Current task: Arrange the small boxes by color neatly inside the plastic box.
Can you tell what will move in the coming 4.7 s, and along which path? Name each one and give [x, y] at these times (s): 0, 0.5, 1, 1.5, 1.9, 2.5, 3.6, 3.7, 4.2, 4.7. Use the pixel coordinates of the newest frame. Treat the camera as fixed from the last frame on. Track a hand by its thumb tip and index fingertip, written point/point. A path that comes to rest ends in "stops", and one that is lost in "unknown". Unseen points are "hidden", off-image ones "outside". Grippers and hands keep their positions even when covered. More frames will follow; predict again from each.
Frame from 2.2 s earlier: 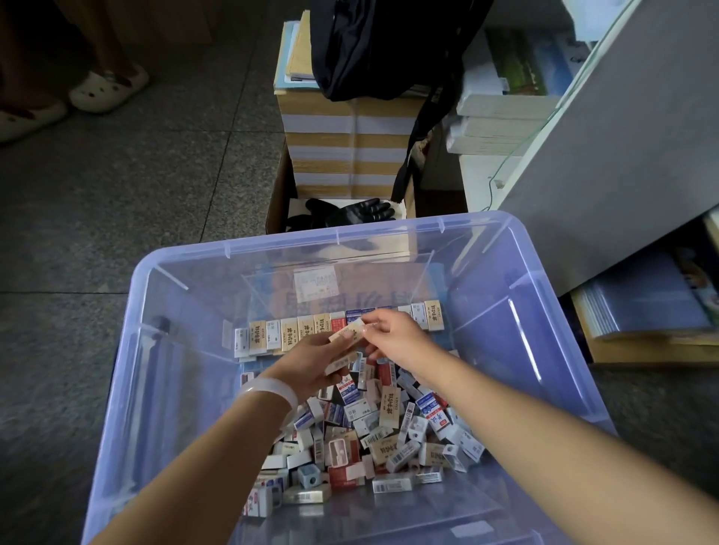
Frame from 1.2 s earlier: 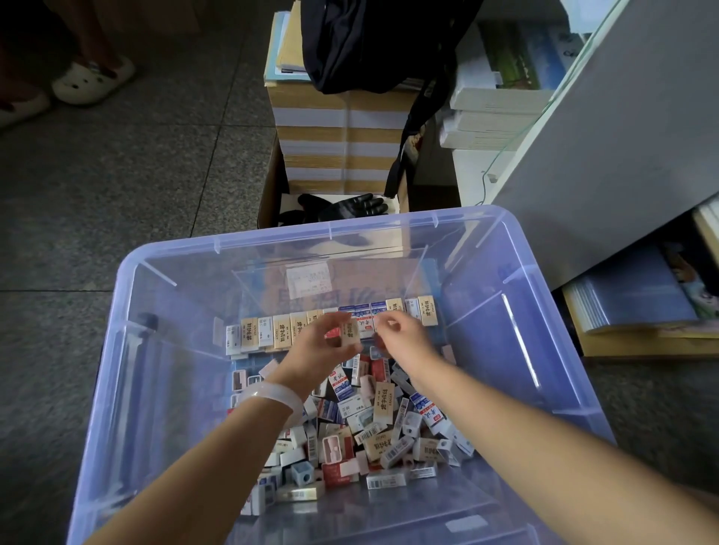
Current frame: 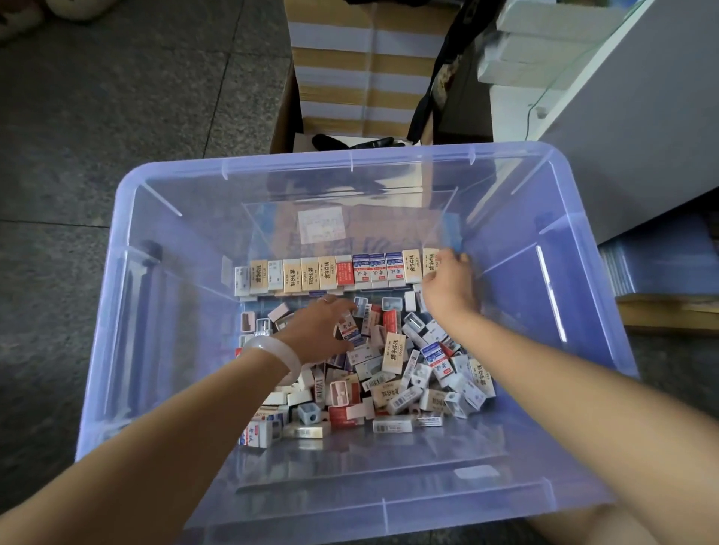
red and white 2B eraser box: hidden hidden hidden hidden hidden hidden [381, 293] [381, 286] [376, 290] [396, 288]
red eraser box: hidden hidden hidden hidden hidden hidden [405, 307] [401, 304] [390, 309] [431, 330]
beige eraser box: hidden hidden hidden hidden hidden hidden [419, 277] [422, 276] [408, 283] [451, 293]
blue and white eraser box: hidden hidden hidden hidden hidden hidden [336, 285] [340, 275] [361, 297] [428, 299]
blue and white eraser box: hidden hidden hidden hidden hidden [327, 327] [316, 316] [322, 310] [332, 336] [390, 296]
left hand: [355, 341]/[358, 298] [336, 357]/[348, 315] [339, 345]/[343, 325] [345, 322]/[343, 306] [347, 332]/[365, 310] [328, 338]/[326, 332] [339, 296]/[340, 296] [345, 286]/[343, 286] [362, 307]/[375, 304] [416, 313]/[423, 312]
right hand: [434, 270]/[435, 256] [369, 369]/[343, 312] [395, 347]/[365, 318] [397, 330]/[389, 302] [397, 328]/[388, 302] [373, 369]/[370, 361] [386, 285]/[386, 285] [386, 279]/[390, 280] [375, 276]/[374, 283] [417, 293]/[411, 277]

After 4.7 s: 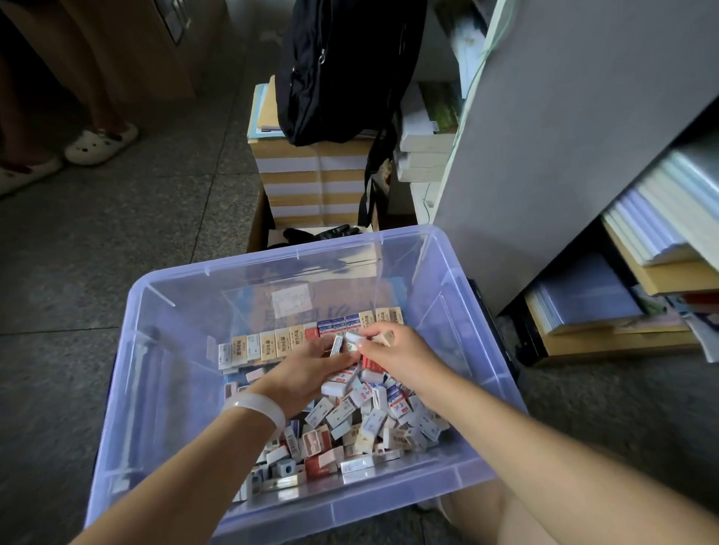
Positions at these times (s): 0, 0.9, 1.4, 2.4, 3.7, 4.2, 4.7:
red and white 2B eraser box: [345, 341] [372, 334] [378, 368] [376, 362] [373, 354] [351, 339] [249, 351]
red eraser box: [372, 369] [385, 354] [395, 350] [392, 345] [389, 339] [337, 338] [288, 337]
red eraser box: hidden hidden [398, 379] [398, 381] [392, 373] [375, 362] [308, 347]
beige eraser box: [383, 337] [404, 324] [420, 356] [418, 356] [413, 349] [392, 331] hidden
blue and white eraser box: [353, 339] [326, 338] [354, 313] [401, 318] stops
blue and white eraser box: [337, 346] hidden hidden [379, 328] hidden [326, 343] [224, 357]
left hand: [358, 356]/[365, 355] [347, 344]/[344, 344] [372, 315]/[362, 315] [387, 335]/[383, 336] [362, 355]/[375, 323] [355, 350]/[349, 362] [260, 356]/[246, 372]
right hand: [356, 340]/[352, 330] [377, 324]/[378, 332] [385, 355]/[380, 353] [382, 352]/[378, 345] [379, 344]/[374, 341] [353, 330]/[356, 342] [292, 332]/[291, 335]

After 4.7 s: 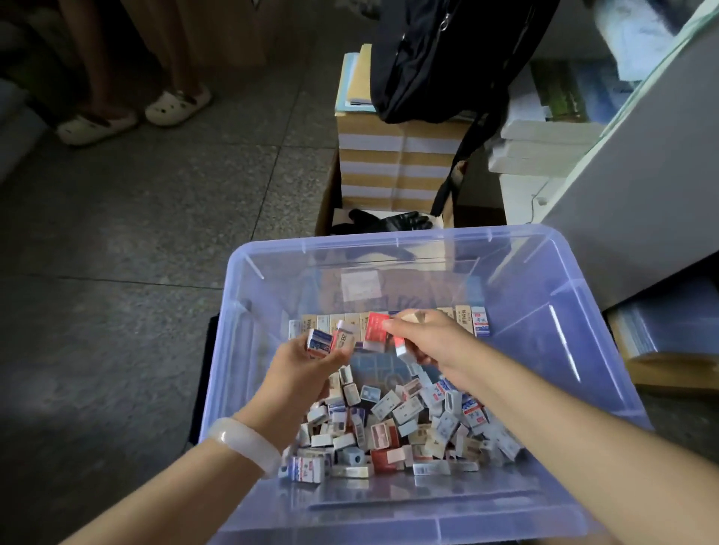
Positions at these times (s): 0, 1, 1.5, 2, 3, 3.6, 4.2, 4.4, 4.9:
red and white 2B eraser box: [344, 339] [325, 360] [323, 354] [323, 324] stops
red eraser box: [377, 328] [295, 328] stops
red eraser box: [400, 343] [311, 324] stops
blue and white eraser box: [319, 342] [293, 366] [293, 362] [305, 327] hidden hidden hidden hidden hidden
left hand: [354, 345]/[341, 360] [335, 369]/[321, 384] [334, 363]/[326, 383] [331, 336]/[331, 339] [319, 328]/[321, 342] [325, 341]/[330, 341] [335, 370]/[338, 360] [335, 389]/[332, 370] [347, 400]/[339, 380]
right hand: [382, 323]/[379, 327] [309, 318]/[314, 315] [314, 324]/[315, 317] [361, 335]/[366, 315] [350, 336]/[346, 312] [346, 340]/[346, 318] [359, 407]/[359, 398] [355, 433]/[353, 406] [353, 437]/[350, 405]

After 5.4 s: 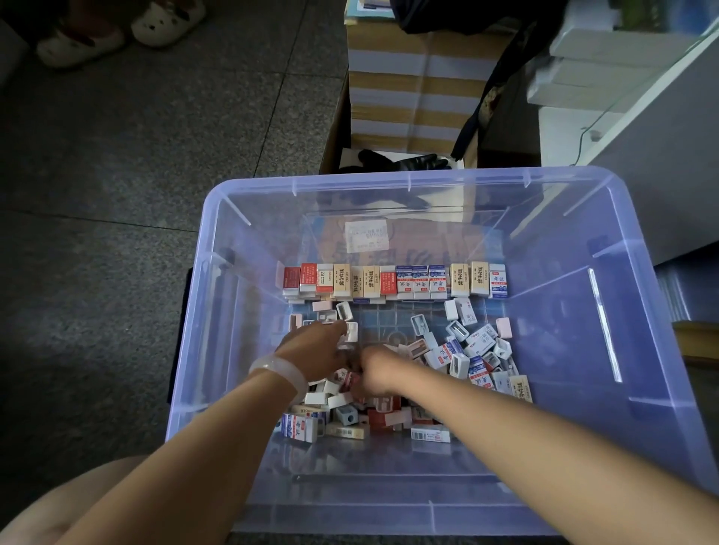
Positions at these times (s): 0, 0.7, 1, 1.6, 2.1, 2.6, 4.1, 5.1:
red eraser box: hidden [401, 278] [381, 295] [410, 282] stops
beige eraser box: hidden hidden [360, 303] [371, 314] [386, 277] [380, 284] [373, 278] [373, 278]
blue and white eraser box: hidden hidden hidden hidden hidden [377, 322] [390, 278] [390, 278]
left hand: [354, 346]/[342, 336] [365, 284]/[364, 290] [360, 282]/[360, 293] [375, 314]/[375, 313] [394, 279]/[388, 269] [377, 284]/[365, 285] [389, 303]/[395, 296] [348, 306]/[355, 316]
right hand: [353, 390]/[353, 371] [402, 285]/[404, 274] [386, 293]/[383, 284] [410, 287]/[415, 284] [423, 284]/[422, 279] [386, 313]/[379, 315] [415, 282]/[417, 261] [437, 282]/[432, 273]

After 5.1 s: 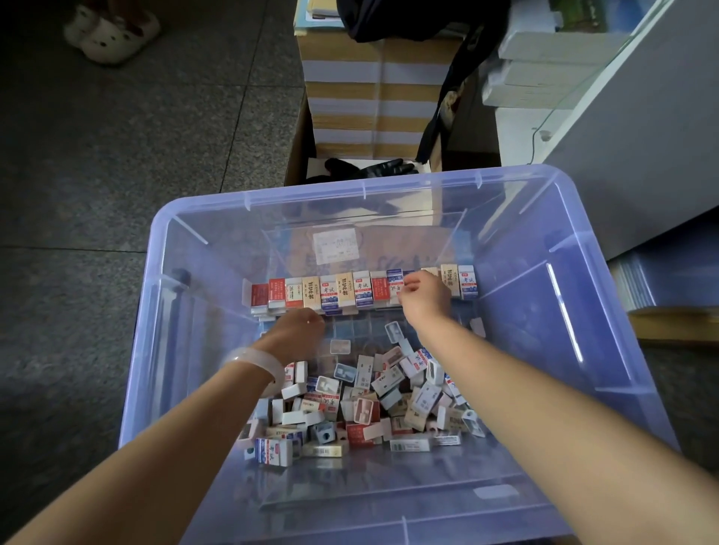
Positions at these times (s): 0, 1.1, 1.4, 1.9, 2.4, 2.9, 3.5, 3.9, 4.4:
white eraser box: hidden hidden hidden hidden hidden hidden hidden [429, 288] [415, 279]
blue and white eraser box: hidden hidden hidden hidden hidden hidden hidden [453, 287] [430, 298]
left hand: [319, 320]/[327, 330] [370, 379]/[384, 344] [365, 388]/[366, 351] [360, 386]/[353, 381] [360, 391]/[351, 390] [355, 396]/[346, 407] [373, 386]/[376, 374] [369, 389]/[384, 365] [367, 345]/[363, 341]
right hand: [409, 288]/[403, 279] [398, 350]/[400, 329] [374, 379]/[372, 371] [387, 383]/[382, 374] [387, 395]/[389, 388] [398, 383]/[382, 390] [390, 381]/[383, 383] [441, 281]/[430, 275] [430, 292]/[419, 285]

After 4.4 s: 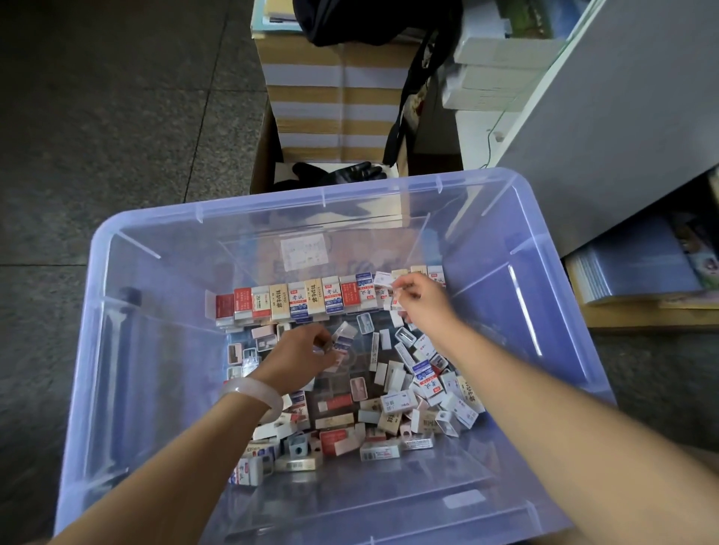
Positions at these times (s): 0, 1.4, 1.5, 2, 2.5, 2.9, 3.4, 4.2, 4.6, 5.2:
blue and white eraser box: [400, 298] [396, 283] stops
blue and white eraser box: [344, 335] [343, 334] [345, 326] [349, 304] [413, 278] stops
blue and white eraser box: [336, 356] [336, 358] [339, 352] [356, 330] [333, 302] [333, 304] [363, 281] [431, 274] stops
left hand: [338, 349]/[334, 344] [339, 347]/[335, 346] [341, 339]/[340, 342] [353, 312]/[343, 328] [339, 311]/[333, 327] [341, 311]/[337, 326] [369, 285]/[370, 300] [439, 277]/[427, 261] [432, 289]/[431, 255] [315, 394]/[326, 386]
right hand: [400, 292]/[388, 286] [412, 298]/[403, 270] [409, 298]/[401, 269] [356, 321]/[350, 295] [419, 294]/[415, 275] [413, 304]/[407, 280] [404, 309]/[389, 299] [448, 330]/[429, 303] [453, 335]/[429, 309] [407, 362]/[389, 354]

